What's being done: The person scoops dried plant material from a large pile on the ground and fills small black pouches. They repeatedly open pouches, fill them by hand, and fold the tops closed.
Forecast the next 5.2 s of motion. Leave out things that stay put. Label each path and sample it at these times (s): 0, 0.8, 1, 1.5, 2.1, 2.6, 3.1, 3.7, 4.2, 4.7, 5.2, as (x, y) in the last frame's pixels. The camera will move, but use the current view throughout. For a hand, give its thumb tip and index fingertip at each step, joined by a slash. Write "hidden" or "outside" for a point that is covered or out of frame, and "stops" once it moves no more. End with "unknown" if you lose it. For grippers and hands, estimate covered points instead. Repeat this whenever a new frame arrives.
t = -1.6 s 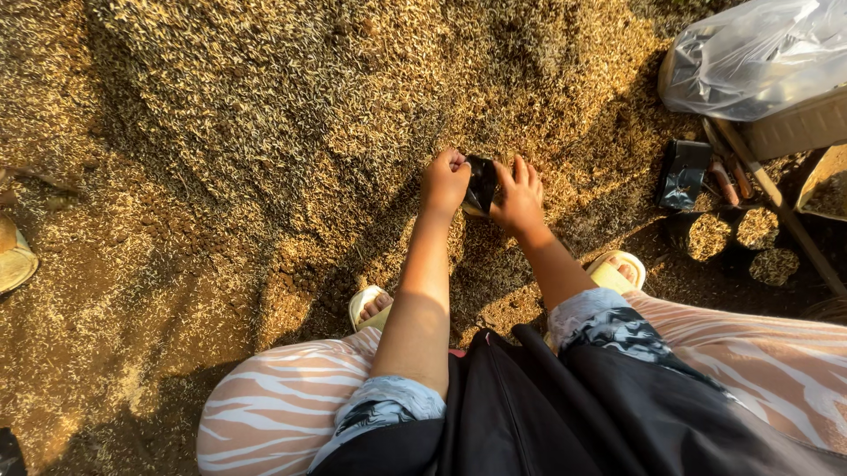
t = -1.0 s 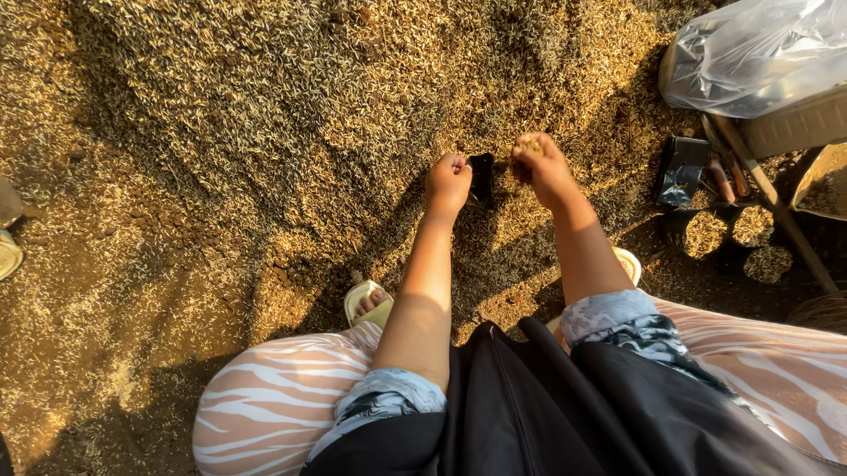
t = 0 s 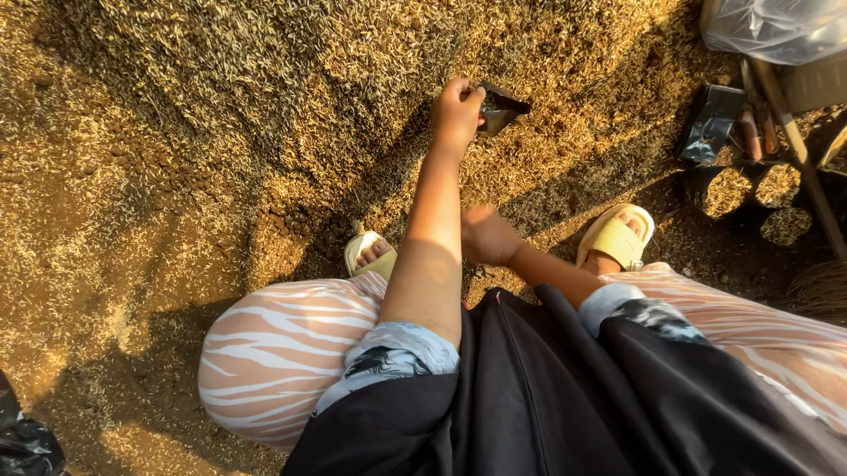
black plastic pouch: (499, 110) (498, 84) (499, 94) (504, 79) (499, 65) (501, 66) (499, 63) (505, 70) (519, 80) (506, 151) (510, 154)
left hand: (483, 91)/(479, 89) (479, 74)/(480, 81) (484, 73)/(486, 78) (487, 71)/(489, 74) (484, 52)/(482, 57) (481, 54)/(480, 61) (483, 53)/(481, 60) (488, 58)/(487, 60) (496, 72)/(498, 73) (490, 138)/(491, 139) (500, 142)/(491, 130)
right hand: (456, 241)/(452, 231) (515, 104)/(519, 104) (500, 166)/(487, 143) (518, 135)/(500, 128) (482, 152)/(476, 112) (519, 81)/(510, 62) (496, 186)/(486, 159) (567, 46)/(562, 30) (535, 103)/(540, 105) (552, 47)/(545, 40) (621, 25)/outside

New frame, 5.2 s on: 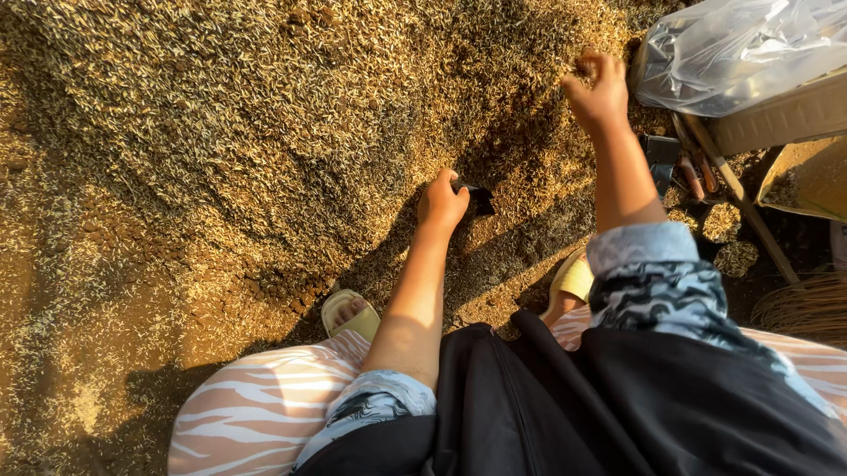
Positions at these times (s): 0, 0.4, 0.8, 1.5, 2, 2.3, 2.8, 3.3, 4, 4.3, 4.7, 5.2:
black plastic pouch: (475, 201) (476, 195) (480, 194) (486, 191) (481, 187) (481, 189) (478, 188) (477, 194) (481, 182) (482, 183) (484, 190) (483, 182)
left hand: (464, 191)/(455, 180) (458, 200)/(457, 189) (457, 194)/(454, 197) (472, 201)/(463, 208) (462, 196)/(465, 205) (469, 197)/(469, 202) (462, 193)/(461, 197) (459, 185)/(455, 188) (469, 179)/(461, 170) (470, 175)/(462, 173) (465, 178)/(462, 177) (462, 180)/(458, 179)
right hand: (562, 83)/(585, 59) (494, 195)/(499, 193) (557, 152)/(582, 138) (504, 164)/(504, 161) (503, 214)/(469, 190) (494, 220)/(475, 198) (491, 219)/(475, 203) (492, 188)/(498, 184) (522, 114)/(530, 74) (528, 116)/(524, 101) (492, 187)/(475, 169) (485, 208)/(468, 185)

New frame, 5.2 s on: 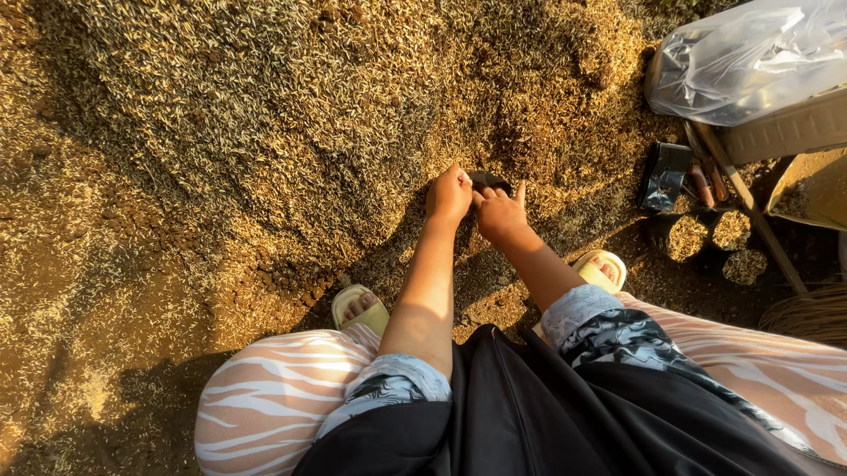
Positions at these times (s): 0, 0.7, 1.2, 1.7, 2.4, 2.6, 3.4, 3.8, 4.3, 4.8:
black plastic pouch: (487, 186) (489, 187) (491, 191) (481, 194) (478, 188) (468, 187) (479, 190) (490, 187) (480, 188) (492, 191)
right hand: (489, 211)/(472, 189) (531, 183)/(564, 174) (516, 179)/(519, 170) (496, 179)/(487, 177) (470, 137)/(454, 99) (458, 147)/(452, 111) (494, 181)/(483, 164) (496, 213)/(481, 184) (511, 204)/(492, 205) (511, 208)/(545, 194)

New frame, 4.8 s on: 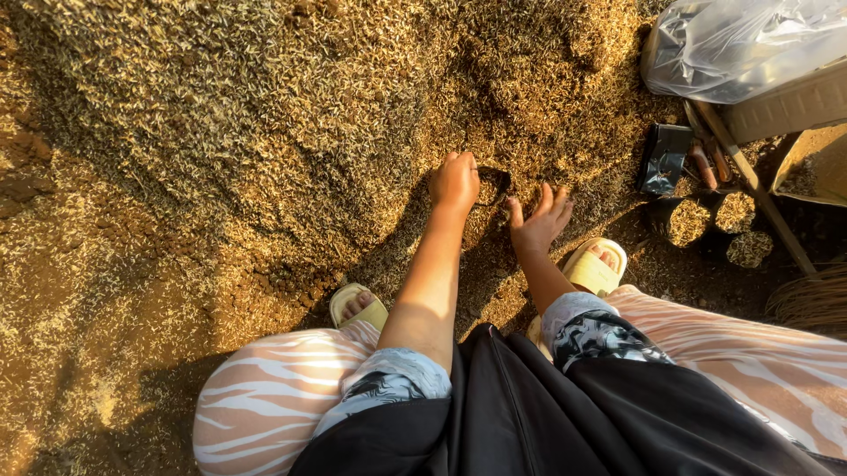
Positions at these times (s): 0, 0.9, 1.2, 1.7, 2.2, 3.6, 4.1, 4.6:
black plastic pouch: (491, 186) (483, 186) (480, 183) (476, 182) (460, 189) (486, 182) (474, 180) (482, 184)
left hand: (468, 172)/(472, 177) (473, 200)/(460, 209) (468, 200)/(462, 206) (465, 197)/(461, 204) (469, 201)/(453, 204) (462, 192)/(462, 186) (468, 195)/(461, 207) (468, 199)/(455, 195)
right hand: (512, 203)/(547, 187) (498, 160)/(497, 160) (505, 202)/(483, 187) (485, 201)/(475, 197) (445, 174)/(437, 124) (488, 214)/(470, 179) (482, 187)/(498, 179) (621, 102)/(641, 95)

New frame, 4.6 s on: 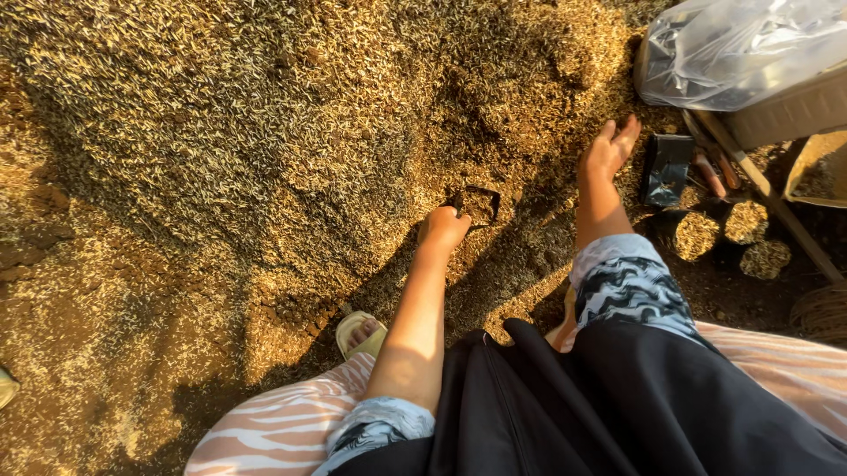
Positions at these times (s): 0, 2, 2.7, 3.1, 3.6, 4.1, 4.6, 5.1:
black plastic pouch: (478, 206) (472, 205) (472, 207) (471, 212) (477, 211) (459, 216) (459, 216) (470, 217)
left hand: (465, 223)/(453, 218) (459, 218)/(452, 222) (460, 216)/(455, 226) (456, 220)/(456, 225) (460, 213)/(461, 217) (416, 174)/(417, 182) (429, 183)/(429, 189) (461, 216)/(456, 228)

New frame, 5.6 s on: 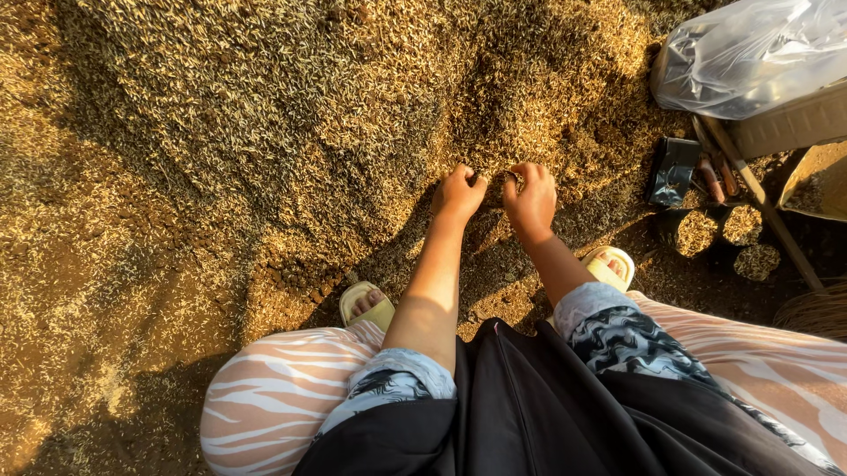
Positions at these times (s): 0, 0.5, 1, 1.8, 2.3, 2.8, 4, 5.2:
black plastic pouch: (492, 189) (491, 182) (491, 182) (491, 185) (492, 188) (491, 185) (695, 299) (717, 289)
left hand: (481, 184)/(473, 185) (482, 178)/(478, 179) (478, 189)/(468, 196) (473, 195)/(470, 197) (474, 188)/(473, 200) (476, 185)/(469, 190) (670, 243)/(657, 244) (576, 185)/(571, 189)
right hand: (504, 183)/(507, 175) (495, 178)/(504, 173) (497, 188)/(511, 182) (512, 161)/(505, 153) (493, 218)/(489, 182) (490, 216)/(487, 180) (673, 292)/(718, 269) (667, 190)/(691, 178)

